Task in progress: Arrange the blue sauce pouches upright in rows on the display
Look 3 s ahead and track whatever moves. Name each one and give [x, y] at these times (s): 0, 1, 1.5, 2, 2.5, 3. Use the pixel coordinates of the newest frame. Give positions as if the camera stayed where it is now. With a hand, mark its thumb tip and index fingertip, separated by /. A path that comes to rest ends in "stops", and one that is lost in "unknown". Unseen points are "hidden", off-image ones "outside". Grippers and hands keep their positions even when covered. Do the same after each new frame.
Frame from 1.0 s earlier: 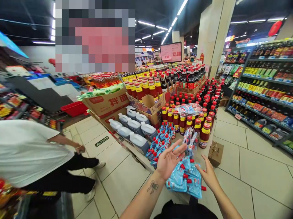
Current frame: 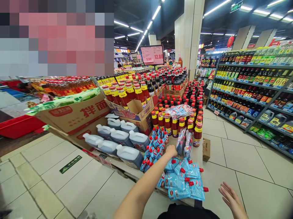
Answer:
blue sauce pouch with red cap: [171, 163] [190, 158] [190, 168] [187, 164] [203, 160] [183, 158]
left hand: [177, 155]/[175, 149] [186, 158]/[186, 156] [186, 163]/[185, 163] [178, 159]/[179, 161] [204, 161]/[197, 159] [182, 161]/[178, 162]
right hand: [223, 187]/[223, 182] [199, 155]/[197, 152] [199, 162]/[195, 163] [196, 159]/[193, 157] [209, 159]/[205, 158] [197, 160]/[190, 154]

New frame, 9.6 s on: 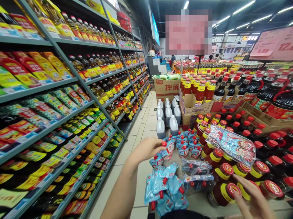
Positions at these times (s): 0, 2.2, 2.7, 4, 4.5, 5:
blue sauce pouch with red cap: [167, 148] [162, 150] [171, 165] [175, 148] stops
left hand: [165, 148]/[163, 150] [168, 139]/[169, 136] [168, 156]/[171, 149] [173, 144]/[173, 143] [172, 140]/[172, 138] [176, 147]/[176, 143]
right hand: [223, 189]/[225, 172] [215, 196]/[213, 177] [176, 163]/[177, 157] [202, 188]/[203, 167] unknown

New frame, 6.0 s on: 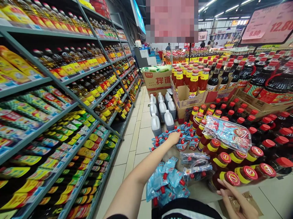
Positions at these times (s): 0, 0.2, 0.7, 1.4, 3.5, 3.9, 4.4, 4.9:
clear plastic multipack of sauce pouches: [228, 132] [228, 132] [228, 132] [228, 132] [153, 159] [185, 141] [195, 147] [191, 145]
left hand: [180, 138]/[180, 135] [179, 137]/[179, 134] [183, 145]/[183, 140] [199, 122]/[199, 127] [137, 174]/[143, 164] [170, 145]/[176, 140] [185, 147]/[191, 146] [185, 144]/[185, 139]
right hand: [224, 194]/[224, 181] [224, 192]/[223, 181] [220, 190]/[219, 178] [223, 193]/[220, 183] [194, 174]/[193, 174] [196, 175]/[194, 176] [201, 180]/[197, 172] [194, 205]/[190, 198]

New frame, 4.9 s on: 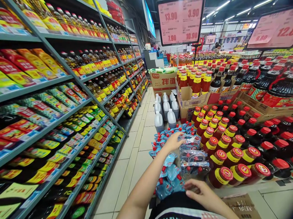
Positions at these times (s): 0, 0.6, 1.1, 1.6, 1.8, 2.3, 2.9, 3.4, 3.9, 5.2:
blue sauce pouch with red cap: hidden hidden [168, 163] [168, 163] [166, 163] [164, 158] [157, 180] [160, 176] [167, 143] [162, 145]
left hand: [184, 139]/[184, 135] [174, 148]/[176, 149] [117, 152]/[120, 152] [137, 153]/[140, 152] [165, 165]/[166, 159] [159, 158]/[162, 156] [148, 171]/[150, 171] [151, 165]/[151, 160] [167, 141]/[169, 138] [145, 181]/[154, 171]
right hand: [187, 192]/[185, 188] [184, 185]/[186, 172] unknown

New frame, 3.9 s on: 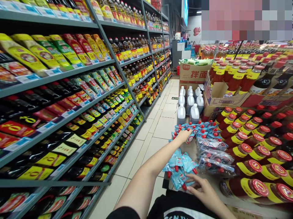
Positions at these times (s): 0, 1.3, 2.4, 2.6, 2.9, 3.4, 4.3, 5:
blue sauce pouch with red cap: [188, 163] [181, 161] [183, 143] hidden hidden hidden hidden hidden
blue sauce pouch with red cap: hidden [171, 143] [171, 145] [171, 146] [171, 152] [173, 143] [175, 143] hidden
blue sauce pouch with red cap: hidden hidden hidden hidden hidden [181, 155] [183, 146] [179, 147]
left hand: [189, 136]/[191, 133] [163, 164]/[172, 158] [169, 143]/[171, 142] [169, 144]/[170, 144] [170, 148]/[169, 149] [172, 142]/[172, 143] [170, 141]/[174, 140] [174, 135]/[176, 134]
right hand: [188, 187]/[185, 177] [185, 153]/[182, 150] [187, 144]/[189, 137] [176, 148]/[178, 141] [170, 154]/[171, 149] [182, 157]/[183, 152] [178, 148]/[182, 148] [178, 148]/[181, 145]

